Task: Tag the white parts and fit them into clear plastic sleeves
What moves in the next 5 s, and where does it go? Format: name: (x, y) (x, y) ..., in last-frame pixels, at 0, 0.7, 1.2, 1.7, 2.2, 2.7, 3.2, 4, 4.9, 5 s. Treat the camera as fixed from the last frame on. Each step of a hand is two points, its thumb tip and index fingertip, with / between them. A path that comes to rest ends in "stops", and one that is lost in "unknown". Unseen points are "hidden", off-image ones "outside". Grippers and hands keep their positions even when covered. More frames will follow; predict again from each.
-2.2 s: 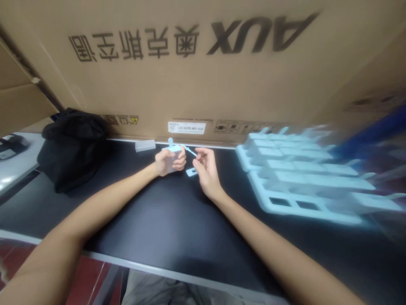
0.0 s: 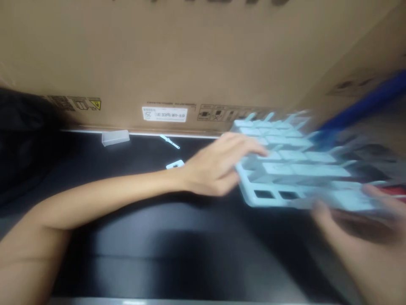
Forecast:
clear plastic sleeve: (115, 137) (115, 137) (115, 137) (124, 142) (178, 152) (178, 153) (185, 160) (184, 171) (180, 168) (180, 168)
light blue slotted lid: (175, 165) (175, 165) (171, 167) (182, 172) (191, 164) (192, 159) (195, 160) (187, 156) (186, 164) (186, 163)
light blue popsicle stick: (170, 141) (176, 143) (174, 137) (133, 133) (183, 145) hidden hidden hidden (201, 154) (201, 156)
left hand: (234, 174)/(264, 162) (166, 148)/(171, 144) (167, 144)/(168, 143) (124, 137)/(124, 138) (180, 154)/(183, 147) (186, 169)/(175, 142) (190, 171)/(189, 141) (188, 163)/(192, 150) (192, 173)/(189, 163) (192, 172)/(188, 162)

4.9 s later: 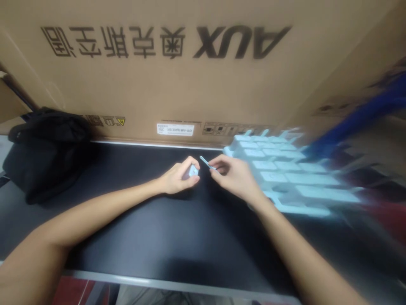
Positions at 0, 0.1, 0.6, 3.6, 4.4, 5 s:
light blue popsicle mold tray: (298, 188) (298, 188) (298, 188) hidden (235, 201) (219, 182)
light blue popsicle stick: (207, 163) (207, 163) (210, 171) hidden hidden hidden
left hand: (200, 178)/(197, 170) (200, 177)/(196, 169) (197, 178)/(194, 165) (197, 188)/(209, 184) (199, 183)/(198, 179) (186, 167)/(188, 164)
right hand: (212, 170)/(209, 168) (214, 169)/(212, 168) (203, 169)/(206, 168) unknown

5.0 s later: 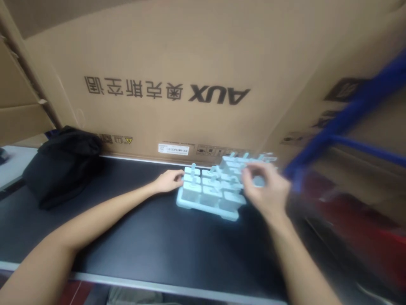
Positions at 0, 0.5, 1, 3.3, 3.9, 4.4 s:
light blue popsicle mold tray: (209, 193) (187, 172) (184, 174) (241, 200) stops
light blue popsicle mold tray: (244, 169) (248, 174) (253, 180) (236, 171) stops
light blue slotted lid: hidden hidden hidden hidden (187, 178) (173, 179)
left hand: (183, 182)/(185, 180) (170, 168)/(169, 167) (172, 172)/(171, 173) (161, 179)/(164, 177) (164, 181)/(165, 177) (171, 186)/(174, 183)
right hand: (245, 171)/(245, 167) (265, 175)/(273, 172) (270, 181)/(272, 192) unknown

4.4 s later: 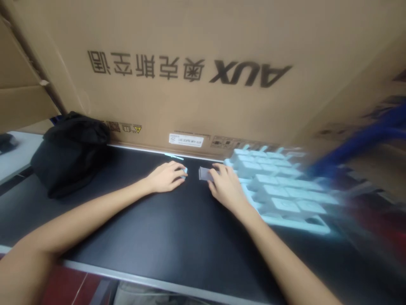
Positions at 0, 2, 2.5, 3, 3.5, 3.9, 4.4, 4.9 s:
clear plastic sleeve: (206, 174) (211, 161) stops
light blue slotted lid: (185, 171) (177, 157) (176, 159) hidden hidden hidden hidden hidden
clear plastic sleeve: hidden (323, 215) (273, 159) (197, 161) (211, 169) (211, 169) (215, 170) (215, 170)
light blue slotted lid: hidden (326, 207) (276, 143) (191, 159) (184, 162) (185, 169) (177, 156) (176, 158)
light blue popsicle stick: hidden hidden (290, 127) (179, 166) (177, 167) (176, 168) (174, 169) hidden
left hand: (183, 179)/(186, 176) (169, 160)/(174, 161) (169, 162)/(172, 159) (171, 160)/(173, 158) (180, 169)/(183, 163) (181, 174)/(179, 174) (177, 159)/(174, 162) (174, 168)/(174, 162)
right hand: (211, 180)/(209, 176) (308, 210)/(318, 213) (249, 164)/(260, 141) (189, 162)/(197, 158) (210, 175)/(213, 167) (221, 173)/(214, 169) (306, 193)/(311, 191) unknown

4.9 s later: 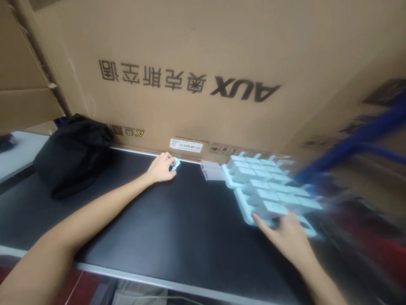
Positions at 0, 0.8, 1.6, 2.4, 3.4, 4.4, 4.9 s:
clear plastic sleeve: hidden (270, 212) (270, 214) hidden (184, 149) (215, 175) (215, 175)
left hand: (174, 171)/(174, 166) (171, 165)/(174, 166) (172, 168)/(175, 167) (165, 159)/(167, 157) (163, 158)/(167, 155) (173, 169)/(176, 169) (175, 170)/(177, 171)

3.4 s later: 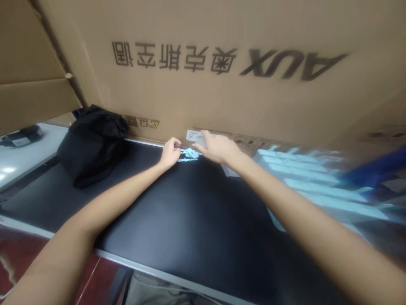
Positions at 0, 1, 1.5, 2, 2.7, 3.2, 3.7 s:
clear plastic sleeve: (202, 141) (237, 170) stops
clear plastic sleeve: hidden hidden (377, 223) (364, 222) outside (221, 184) (217, 194)
light blue slotted lid: hidden hidden hidden hidden hidden (217, 176) (210, 187)
light blue popsicle stick: hidden hidden hidden hidden hidden (213, 160) (199, 157)
left hand: (178, 150)/(182, 146) (189, 162)/(192, 162) (191, 163)/(193, 164) (186, 153)/(188, 154) (198, 161)/(200, 159) (221, 163)/(220, 165) (187, 154)/(185, 155)
right hand: (195, 145)/(203, 137) (289, 178)/(288, 163) (344, 214)/(378, 202) (336, 208)/(350, 220) (383, 208)/outside (216, 190)/(219, 182) (209, 195)/(214, 189)

